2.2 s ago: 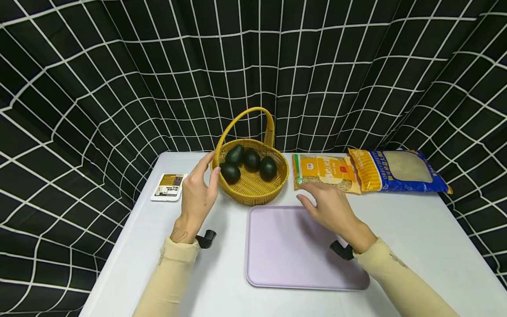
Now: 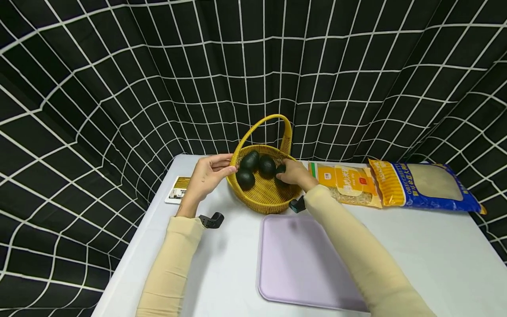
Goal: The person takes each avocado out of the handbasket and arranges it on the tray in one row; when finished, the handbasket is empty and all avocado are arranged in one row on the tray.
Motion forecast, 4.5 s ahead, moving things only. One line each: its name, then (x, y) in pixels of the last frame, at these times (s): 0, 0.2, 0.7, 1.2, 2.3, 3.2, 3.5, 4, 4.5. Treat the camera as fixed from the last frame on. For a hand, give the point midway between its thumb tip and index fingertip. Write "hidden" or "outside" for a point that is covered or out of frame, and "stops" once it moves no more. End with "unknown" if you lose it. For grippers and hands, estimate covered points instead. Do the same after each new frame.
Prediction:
dark green avocado: (282, 173) (282, 173) (281, 172) (281, 174) (283, 172) (285, 182) (285, 195) (282, 222) (278, 240)
right hand: (285, 167) (285, 168) (282, 169) (281, 172) (285, 168) (286, 180) (285, 194) (281, 221) (277, 238)

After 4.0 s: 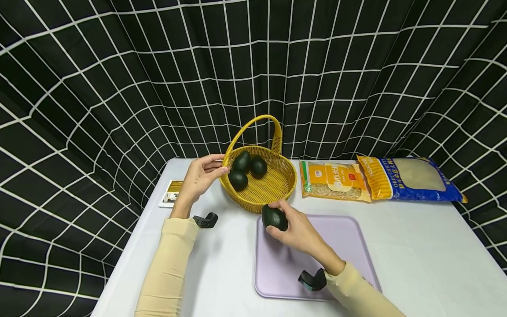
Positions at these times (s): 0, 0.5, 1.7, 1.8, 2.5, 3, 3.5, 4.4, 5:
dark green avocado: (274, 218) (271, 236) (266, 243) stops
right hand: (273, 218) (270, 235) (263, 241) (262, 242) (263, 237) (268, 219) (270, 186) (267, 160) (262, 159)

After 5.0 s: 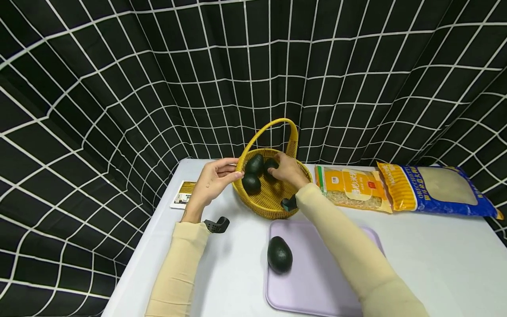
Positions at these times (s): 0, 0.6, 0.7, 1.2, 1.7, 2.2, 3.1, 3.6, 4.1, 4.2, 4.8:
dark green avocado: (271, 169) (271, 168) (271, 167) (271, 166) (271, 166) (275, 165) (284, 166) (289, 175) (297, 189) (300, 193) (309, 215)
right hand: (276, 163) (276, 163) (275, 163) (275, 161) (275, 162) (278, 161) (287, 159) (292, 169) (301, 182) (303, 185) (314, 207)

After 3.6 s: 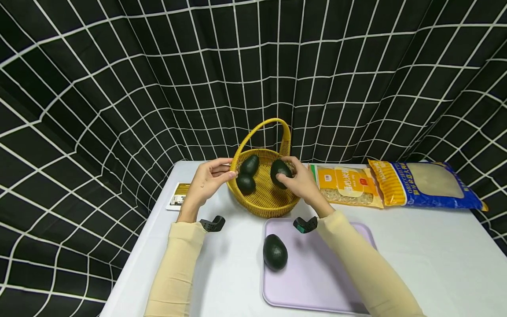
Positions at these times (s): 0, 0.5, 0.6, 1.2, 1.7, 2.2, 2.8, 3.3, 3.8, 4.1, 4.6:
dark green avocado: (281, 173) (289, 186) (292, 189) (301, 210) (303, 235) (302, 245) (300, 248) (298, 250) stops
right hand: (285, 167) (294, 180) (296, 183) (306, 204) (306, 226) (303, 236) (299, 240) (299, 240) stops

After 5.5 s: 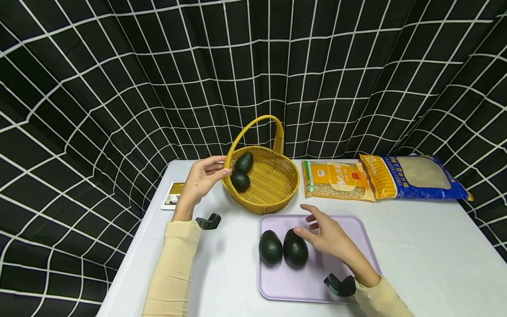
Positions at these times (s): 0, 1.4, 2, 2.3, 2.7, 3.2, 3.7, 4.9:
right hand: (302, 218) (259, 175) (249, 172) (244, 173) (240, 174) stops

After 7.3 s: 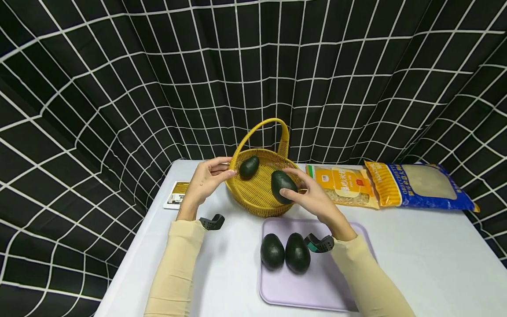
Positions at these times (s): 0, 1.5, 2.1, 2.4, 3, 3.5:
dark green avocado: (284, 187) (319, 236) (323, 249) (324, 252) stops
right hand: (286, 180) (323, 228) (325, 241) (326, 245) stops

